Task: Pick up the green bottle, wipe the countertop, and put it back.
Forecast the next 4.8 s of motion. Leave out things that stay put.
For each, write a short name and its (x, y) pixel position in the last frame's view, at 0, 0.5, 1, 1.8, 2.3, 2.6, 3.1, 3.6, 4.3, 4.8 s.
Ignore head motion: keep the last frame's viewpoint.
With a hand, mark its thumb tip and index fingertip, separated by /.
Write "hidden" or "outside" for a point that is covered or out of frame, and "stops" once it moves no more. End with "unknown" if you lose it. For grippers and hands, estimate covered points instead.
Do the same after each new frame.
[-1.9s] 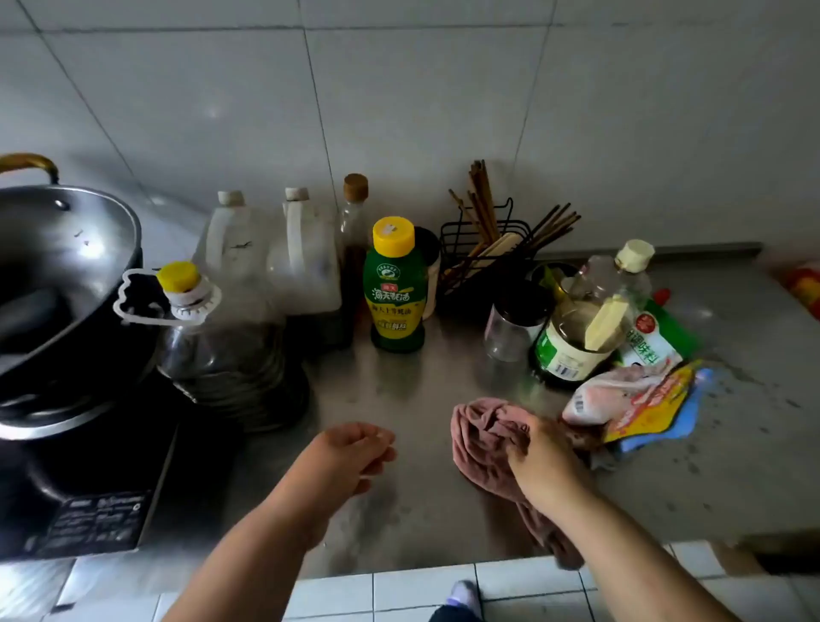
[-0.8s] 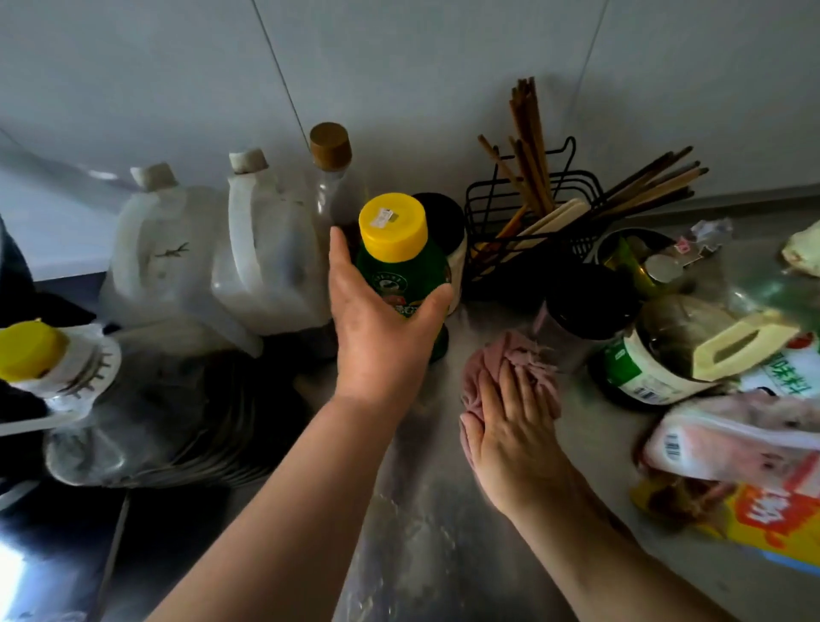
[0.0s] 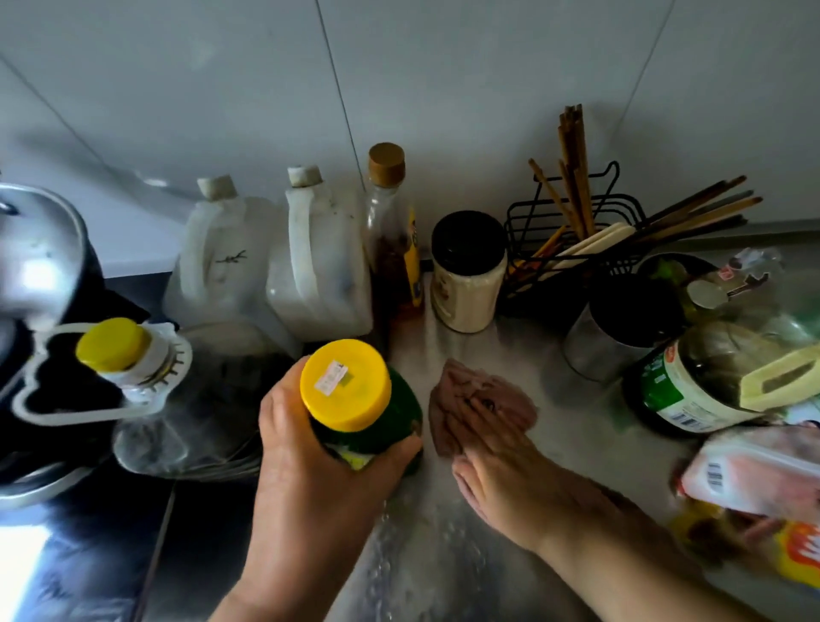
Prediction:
green bottle with yellow cap: (365, 410) (351, 403) (358, 391) (348, 413) (344, 410) (352, 404) (353, 399) (365, 405) stops
pink cloth: (484, 413) (432, 364) (526, 478) (526, 478) (526, 478) (538, 407) (477, 389) (478, 389) (499, 459) (487, 397)
cream jar with black lid: (468, 272) (468, 272) (468, 272) (455, 278) (419, 347) (405, 342) stops
left hand: (431, 455)/(346, 360) (428, 460)/(319, 358) (419, 437)/(329, 339) (419, 479)/(316, 354) (416, 474)/(313, 351) (421, 460)/(322, 341) (416, 458)/(328, 340) (418, 461)/(342, 354) (422, 457)/(341, 347) (423, 459)/(347, 342)
right hand: (459, 462)/(450, 439) (416, 411)/(405, 369) (468, 365)/(489, 338) (431, 274)/(475, 204) (401, 346)/(436, 286) (494, 434)/(510, 405) (435, 310)/(447, 256) (432, 315)/(442, 277) (469, 415)/(459, 403) (441, 327)/(442, 283)

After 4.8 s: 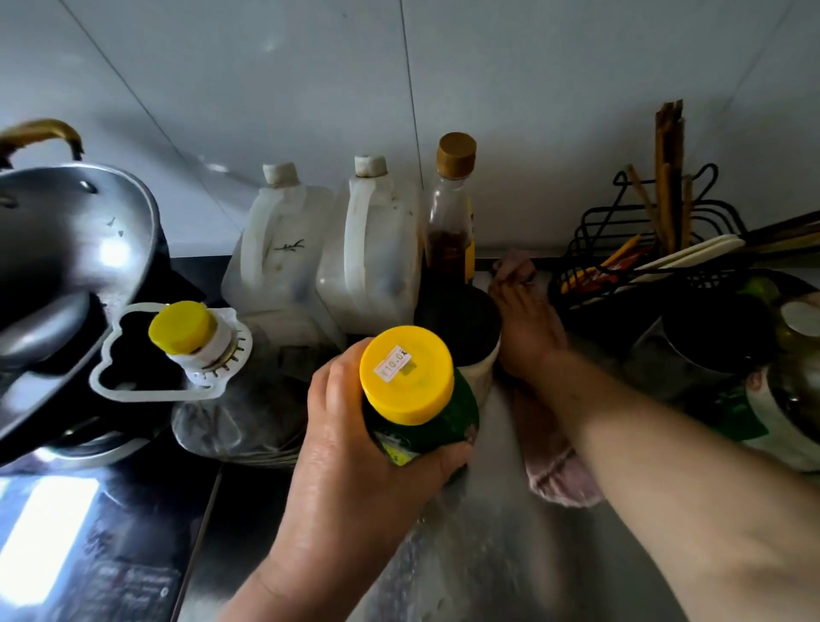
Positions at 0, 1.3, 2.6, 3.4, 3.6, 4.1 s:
green bottle with yellow cap: (419, 404) (408, 427) (461, 364) (450, 284) (447, 283) (450, 297)
pink cloth: (541, 410) (606, 518) stops
cream jar with black lid: (464, 342) (505, 335) (528, 266) stops
left hand: (483, 476)/(413, 345) (471, 484)/(401, 361) (507, 416)/(455, 309) (445, 363)/(415, 300) (448, 382)/(423, 324) (426, 453)/(418, 419)
right hand: (489, 330)/(493, 285) (478, 335)/(525, 270) (492, 400)/(489, 341) (435, 349)/(464, 319) (436, 350)/(469, 335) (559, 442)/(555, 417)

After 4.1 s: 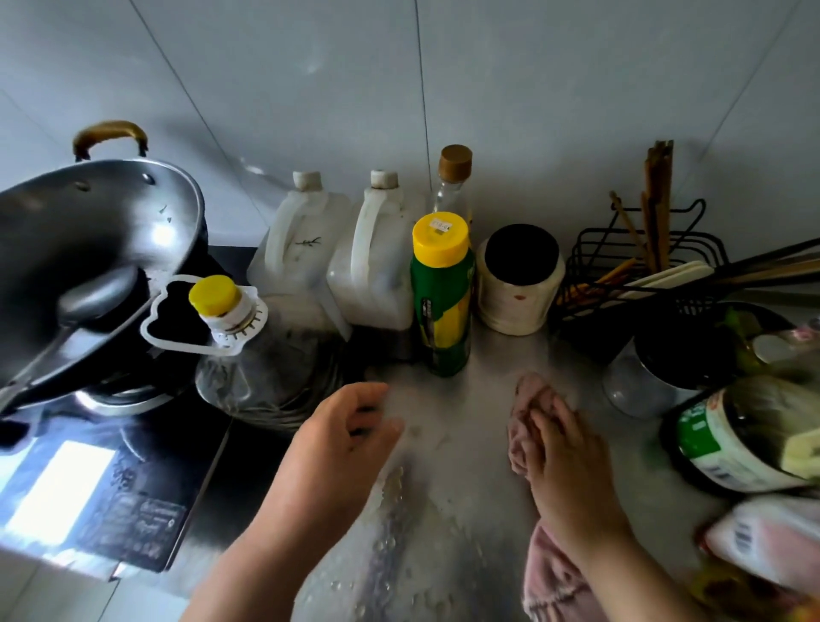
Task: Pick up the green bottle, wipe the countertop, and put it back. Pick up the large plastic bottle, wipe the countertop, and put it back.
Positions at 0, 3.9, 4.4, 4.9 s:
pink cloth: (548, 494) outside outside outside
right hand: (532, 441)/(534, 420) outside/(199, 570) outside/(395, 575) (476, 536)/(486, 479)

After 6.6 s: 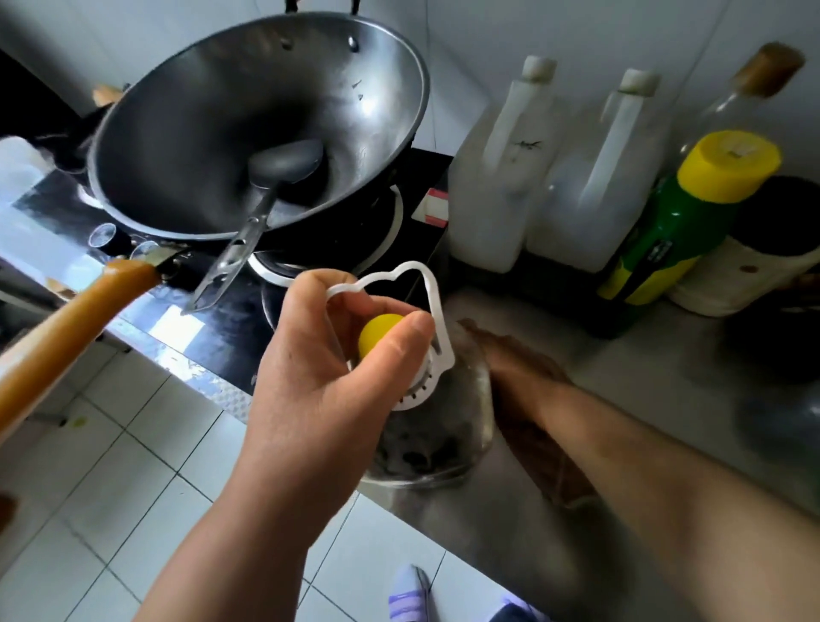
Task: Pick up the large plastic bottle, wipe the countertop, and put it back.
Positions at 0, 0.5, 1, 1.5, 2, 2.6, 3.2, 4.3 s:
pink cloth: (538, 430) (560, 403) (559, 361) (628, 438) (648, 442) (641, 433) (612, 480) (510, 587)
large plastic oil bottle with yellow cap: (425, 408) (428, 403) (435, 409) (466, 328) (479, 297) (462, 283) (473, 273) (461, 275)
left hand: (432, 327)/(391, 301) (440, 323)/(397, 302) (439, 321)/(391, 320) (469, 191)/(424, 217) (515, 146)/(450, 160) (514, 276)/(442, 219) (452, 263)/(415, 220) (472, 428)/(475, 395)
right hand: (471, 365)/(451, 372) (455, 358)/(442, 328) (478, 334)/(470, 301) (549, 419)/(541, 387) (563, 407)/(545, 382) (500, 355)/(521, 312) (569, 431)/(582, 409) (422, 531)/(409, 474)

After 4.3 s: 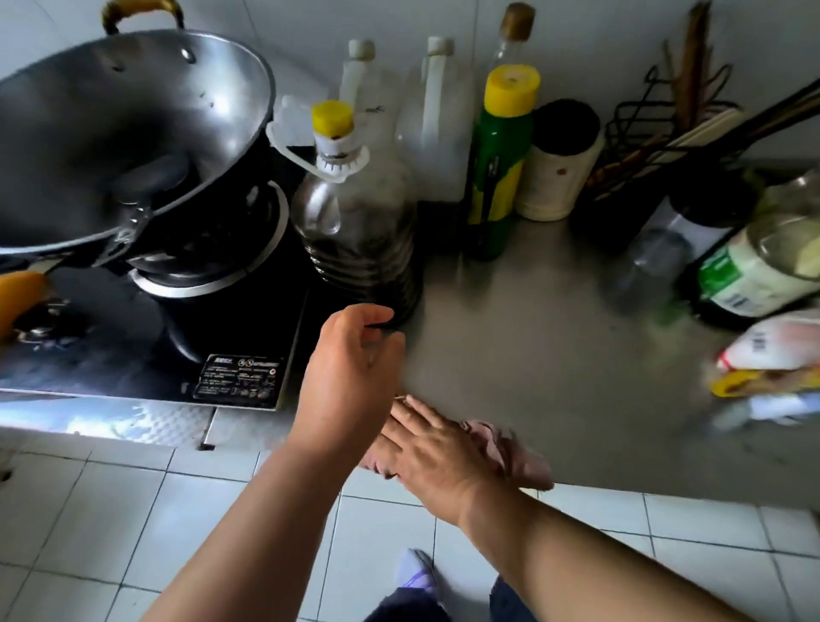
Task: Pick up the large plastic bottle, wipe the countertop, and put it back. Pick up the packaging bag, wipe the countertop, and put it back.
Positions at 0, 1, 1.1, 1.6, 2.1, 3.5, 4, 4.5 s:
pink cloth: (468, 451) outside outside outside outside (765, 358) stops
bunch of colorful packaging bags: (771, 365) (771, 365) (771, 365) (758, 352) (640, 341) (483, 296) (482, 307) (486, 301)
left hand: (395, 332)/(390, 308) outside/(788, 321) outside outside (750, 317)/(785, 316) (531, 310)/(475, 277) (510, 366)/(463, 302) (541, 335)/(479, 280)
right hand: (392, 463)/(366, 423) (685, 525)/(645, 452) (698, 527)/(673, 458) (805, 508)/(761, 449) outside (499, 370)/(521, 311) (475, 368)/(514, 298) (490, 360)/(518, 293)

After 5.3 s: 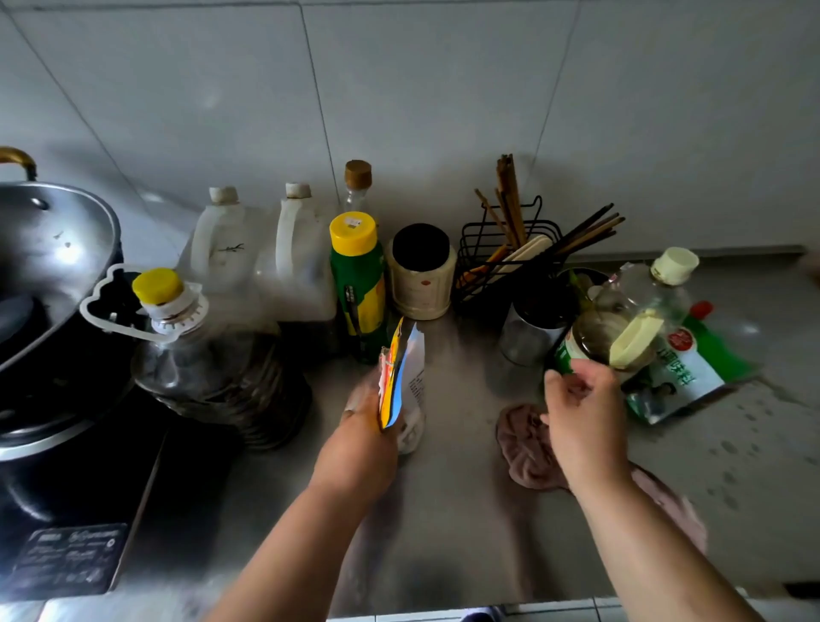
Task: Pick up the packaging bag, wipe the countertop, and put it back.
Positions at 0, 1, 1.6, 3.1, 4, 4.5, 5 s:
bunch of colorful packaging bags: (397, 385) (354, 428) (280, 476) (432, 302) stops
sauce bottle with cream cap and handle: (624, 323) (502, 356) (323, 336) stops
clear jar with black lid: (534, 323) (534, 323) (534, 323) (534, 323) (534, 323) (534, 323) (491, 314)
left hand: (399, 405)/(388, 365) (328, 410)/(332, 434) (252, 455)/(258, 475) (464, 324)/(415, 304) (429, 331)/(413, 350) (441, 351)/(432, 365) (428, 368)/(422, 374)
right hand: (546, 369)/(564, 358) (498, 317)/(507, 317) (331, 355)/(320, 354) (432, 361)/(435, 321) (436, 357)/(451, 335) (524, 324)/(570, 292) (464, 330)/(521, 278)

